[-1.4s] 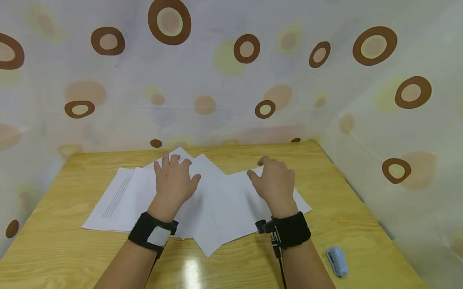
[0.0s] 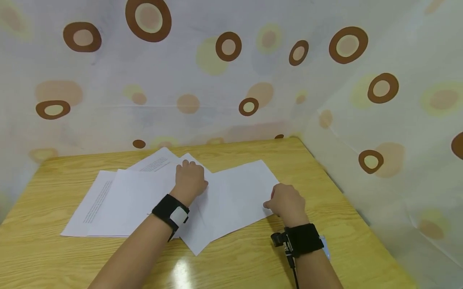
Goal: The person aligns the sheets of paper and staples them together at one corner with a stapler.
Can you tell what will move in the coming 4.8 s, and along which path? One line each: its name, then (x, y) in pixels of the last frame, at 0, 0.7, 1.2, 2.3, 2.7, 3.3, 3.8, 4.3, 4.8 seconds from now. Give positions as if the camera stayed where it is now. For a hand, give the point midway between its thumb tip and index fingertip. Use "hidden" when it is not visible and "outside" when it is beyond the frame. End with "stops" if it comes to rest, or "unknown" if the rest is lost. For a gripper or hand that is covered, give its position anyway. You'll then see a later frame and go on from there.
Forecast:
white sheet of paper: (235, 197) (237, 197) (236, 197) (237, 188) (230, 188) (219, 199) (211, 201) (201, 204) (196, 207)
left hand: (210, 178) (213, 182) (207, 178) (200, 173) (194, 176) (178, 189) (166, 201) (158, 209) (149, 226)
right hand: (274, 202) (280, 201) (283, 199) (292, 177) (287, 172) (275, 168) (266, 164) (256, 162) (245, 160)

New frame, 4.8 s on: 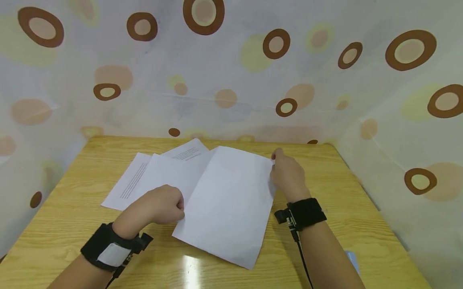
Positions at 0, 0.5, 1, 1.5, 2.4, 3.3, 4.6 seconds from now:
white sheet of paper: (230, 202) (225, 207) (221, 213) (216, 220) (216, 232) stops
left hand: (184, 213) (180, 227) (178, 239) (177, 252) (175, 266) (178, 225) (194, 183)
right hand: (278, 161) (268, 162) (257, 164) (249, 167) (243, 176) (251, 175) (265, 185)

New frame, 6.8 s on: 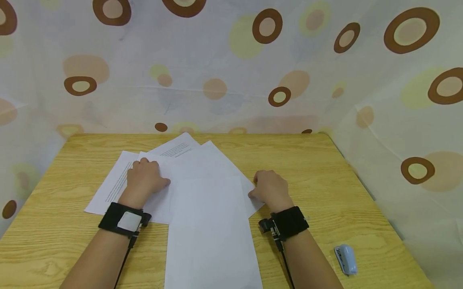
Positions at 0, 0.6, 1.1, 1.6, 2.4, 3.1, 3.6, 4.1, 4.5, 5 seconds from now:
white sheet of paper: (210, 169) (213, 168) (215, 167) (213, 163) (209, 155) (210, 148) (210, 143) (209, 141) (211, 144) (218, 140)
left hand: (170, 174) (173, 173) (177, 169) (175, 162) (173, 158) (173, 152) (173, 149) (174, 146) (169, 153) (177, 177)
right hand: (258, 188) (257, 189) (259, 186) (258, 182) (259, 173) (260, 166) (261, 160) (263, 155) (266, 151) (264, 151)

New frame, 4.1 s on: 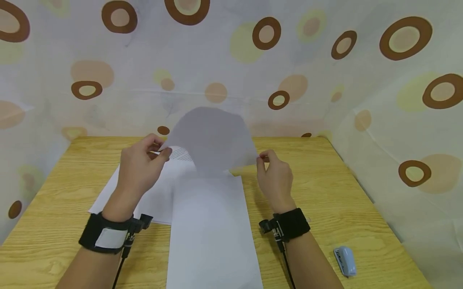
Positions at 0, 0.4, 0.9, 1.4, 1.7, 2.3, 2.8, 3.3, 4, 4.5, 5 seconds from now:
white sheet of paper: (211, 143) (213, 145) (221, 141) (220, 158) (222, 183) (217, 207) (215, 211) (216, 222) (216, 228) (216, 230) (214, 232)
left hand: (177, 148) (173, 154) (180, 177) (179, 194) (177, 208) (179, 222) (182, 234) (183, 243) (186, 253) stops
right hand: (263, 157) (266, 153) (264, 153) (261, 154) (260, 155) (253, 165) (252, 168) (249, 177) (247, 184) stops

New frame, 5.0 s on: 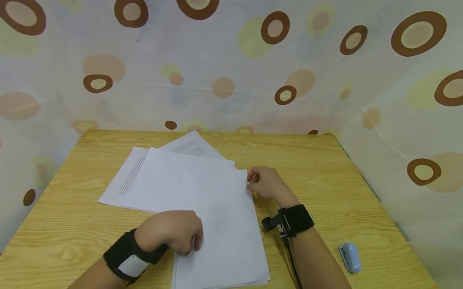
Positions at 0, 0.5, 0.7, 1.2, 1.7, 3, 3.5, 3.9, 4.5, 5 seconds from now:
left hand: (195, 247) (195, 233) (190, 226) (173, 208) (152, 193) (148, 186) (149, 191) (151, 192) (150, 189) (146, 177)
right hand: (253, 183) (251, 181) (250, 178) (239, 170) (234, 167) (233, 163) (233, 164) (235, 164) (235, 162) (233, 159)

